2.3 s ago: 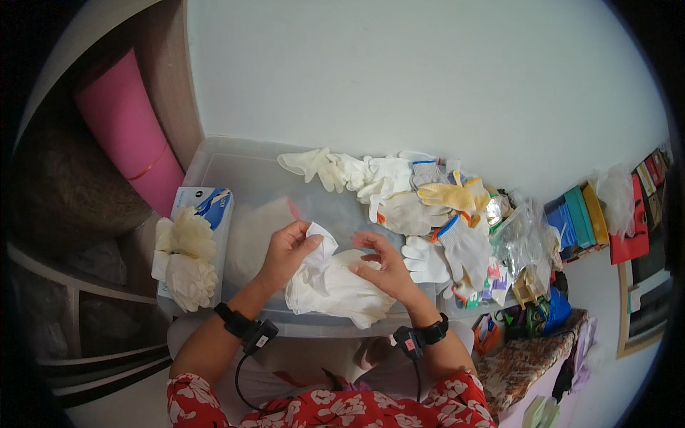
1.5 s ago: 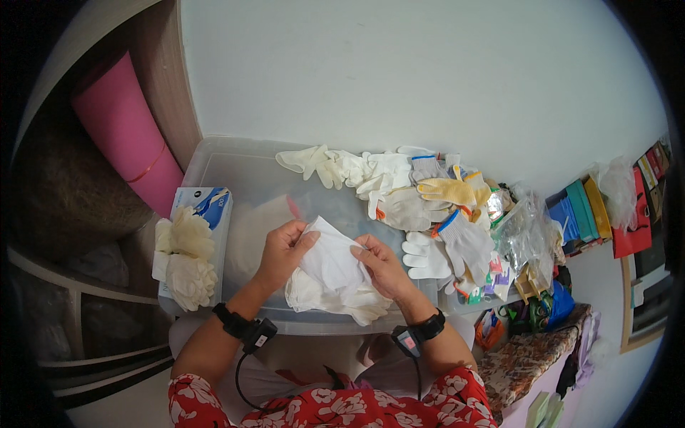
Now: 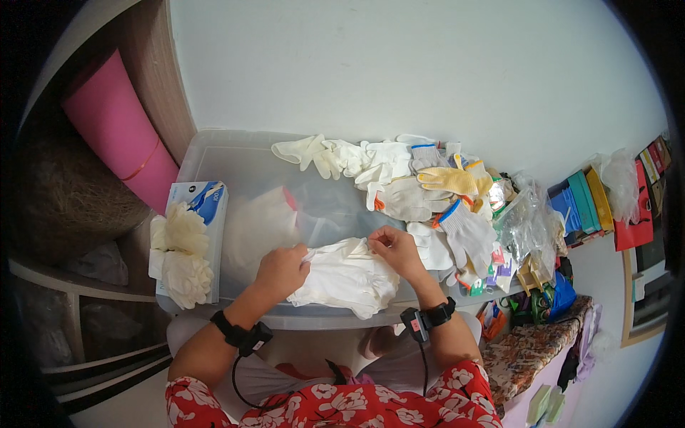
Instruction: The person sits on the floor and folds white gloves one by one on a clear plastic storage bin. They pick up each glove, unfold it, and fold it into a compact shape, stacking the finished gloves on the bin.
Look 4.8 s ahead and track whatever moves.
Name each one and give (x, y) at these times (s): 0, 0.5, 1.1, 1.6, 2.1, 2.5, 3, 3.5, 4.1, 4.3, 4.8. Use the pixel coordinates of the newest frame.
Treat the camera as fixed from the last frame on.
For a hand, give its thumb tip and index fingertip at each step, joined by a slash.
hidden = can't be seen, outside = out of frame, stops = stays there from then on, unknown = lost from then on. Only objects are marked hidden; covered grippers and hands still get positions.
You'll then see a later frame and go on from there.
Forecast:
white glove: (340, 267) (339, 267) (347, 269) (353, 273) stops
left hand: (307, 264)/(301, 260) (301, 267)/(297, 262) (316, 261)/(324, 242) (334, 286)/(332, 252) stops
right hand: (371, 246)/(371, 241) (368, 247)/(363, 242) (377, 247)/(373, 238) (336, 287)/(335, 248) (378, 268)/(379, 250) (387, 271)/(387, 259) (375, 286)/(379, 278) (381, 277)/(381, 270) (385, 277)/(387, 270) (373, 288)/(377, 281) (385, 282)/(392, 280)

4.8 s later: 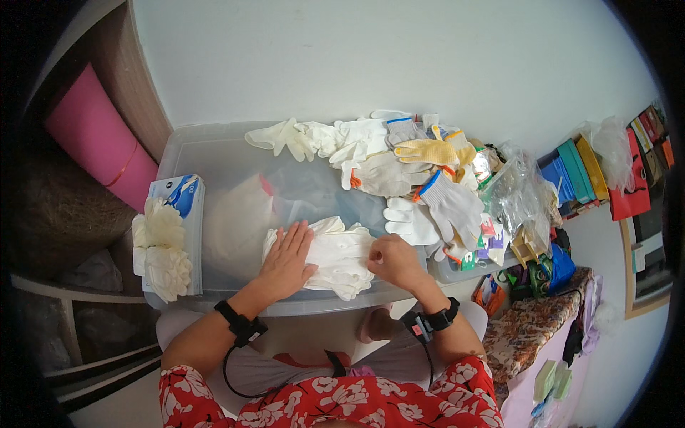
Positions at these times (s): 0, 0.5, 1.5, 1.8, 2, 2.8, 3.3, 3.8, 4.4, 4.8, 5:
left hand: (313, 267)/(309, 232) (322, 268)/(320, 235) (334, 272)/(333, 237) (325, 273)/(325, 239) (319, 276)/(321, 240) (319, 277)/(320, 242) (319, 277)/(320, 242) (319, 268)/(322, 243) (308, 251)/(310, 241) (299, 243)/(298, 238) (298, 246)/(298, 240)
right hand: (369, 261)/(376, 259) (319, 271)/(317, 228) (327, 267)/(336, 231) (326, 266)/(335, 229) (328, 267)/(336, 230) (328, 268)/(335, 231) (329, 267)/(336, 231) (355, 231)/(355, 220) (377, 180)/(376, 182) (375, 160)/(378, 166) (367, 161)/(376, 166)

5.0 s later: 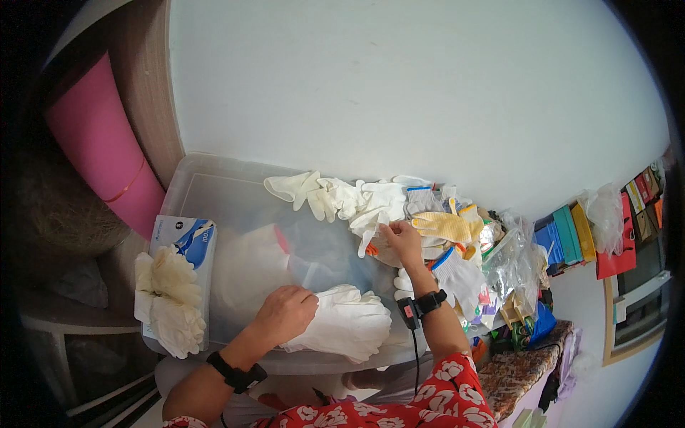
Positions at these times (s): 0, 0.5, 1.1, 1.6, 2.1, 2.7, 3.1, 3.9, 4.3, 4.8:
white glove: (369, 223) (390, 240) (374, 331) (356, 342) (340, 337) (334, 333) (347, 328) (329, 317) (334, 320) (339, 319)
left hand: (313, 308)/(313, 303) (316, 307)/(315, 304) (317, 293)/(321, 280) (325, 326)/(333, 317) (319, 324)/(324, 316) (315, 322)/(322, 301) (317, 324)/(321, 302) (287, 309)/(293, 283) (298, 308)/(303, 292) (310, 335)/(315, 329)
right hand: (383, 225)/(389, 229) (412, 231)/(411, 232) (398, 306)/(388, 308) (377, 319)/(374, 322) (351, 322)/(357, 285) (342, 338)/(336, 323) (363, 324)/(359, 312) (350, 293)/(357, 292) (356, 291)/(366, 287) (358, 339)/(362, 330)

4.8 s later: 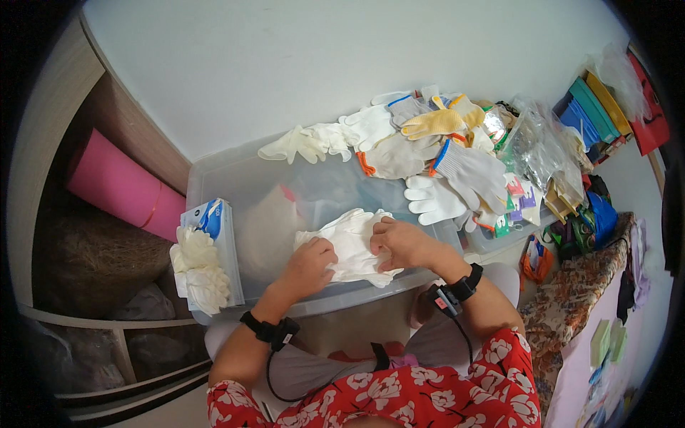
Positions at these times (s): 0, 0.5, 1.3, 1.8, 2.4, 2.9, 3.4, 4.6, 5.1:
left hand: (332, 270)/(334, 262) (328, 260)/(330, 257) (347, 263)/(339, 228) (347, 266)/(337, 232) (355, 253)/(349, 222) (338, 253)/(330, 225) unknown
right hand: (381, 263)/(382, 252) (386, 253)/(380, 248) (350, 255)/(342, 222) (354, 259)/(356, 221) (348, 256)/(349, 220) (344, 260)/(350, 220) (345, 261)/(349, 222) (381, 233)/(384, 230) (388, 229)/(392, 228)

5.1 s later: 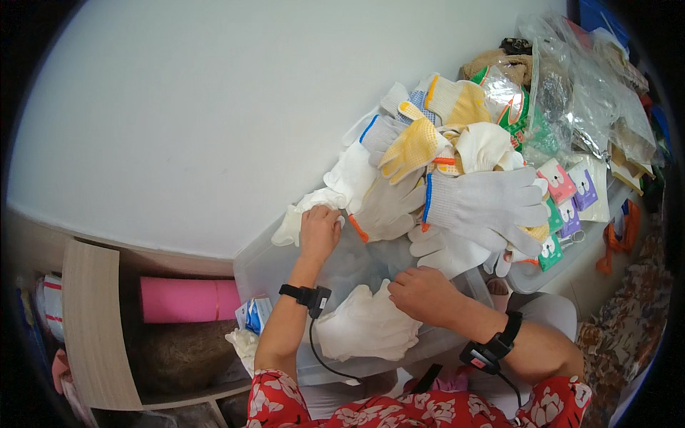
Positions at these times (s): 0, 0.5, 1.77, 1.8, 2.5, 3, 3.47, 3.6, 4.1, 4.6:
white glove: (320, 202) (310, 214) (315, 326) (316, 329) (345, 370) (336, 410) (335, 398) (344, 394) (353, 367) (351, 356)
crumpled white glove: (335, 199) (324, 197) hidden hidden (361, 271) stops
left hand: (338, 222)/(339, 217) (300, 211)/(301, 208) (292, 294)/(291, 287) (293, 298)/(293, 291) (305, 316)/(300, 294) (305, 342)/(293, 355) (295, 332)/(300, 333) (305, 336)/(312, 331) (347, 336)/(348, 329) (333, 327)/(328, 319)
right hand: (397, 298)/(401, 295) (393, 295)/(393, 293) (332, 314)/(324, 275) (332, 318)/(324, 284) (329, 323)/(333, 325) (326, 301)/(330, 285) (337, 326)/(332, 316) (343, 325)/(341, 318) (379, 317)/(376, 304) (359, 290)/(359, 281)

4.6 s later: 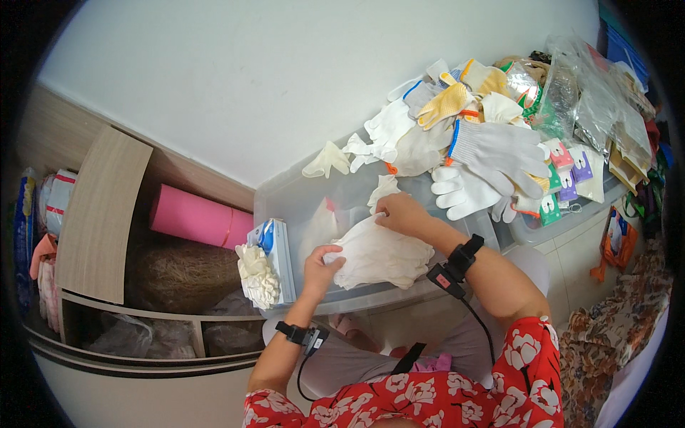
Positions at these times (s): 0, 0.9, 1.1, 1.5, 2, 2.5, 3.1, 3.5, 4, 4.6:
white glove: (375, 249) (414, 245) (414, 245) (414, 245) (400, 260) (386, 264) (393, 253) (384, 245) stops
left hand: (343, 260)/(341, 250) (378, 251)/(378, 231) (377, 252)/(372, 228) (375, 252)/(363, 224) (381, 248)/(371, 220) (372, 240)/(366, 217) (379, 243)/(368, 218) (388, 249)/(381, 222) (385, 250)/(376, 221) (379, 259)/(369, 231)
right hand: (379, 222)/(380, 215) (361, 252)/(361, 230) (372, 266)/(364, 237) (413, 238)/(400, 229) (388, 234)/(380, 223) (396, 261)/(384, 258) (407, 248)/(411, 236) (345, 288)/(333, 253) (374, 256)/(375, 222) (384, 264)/(383, 226)

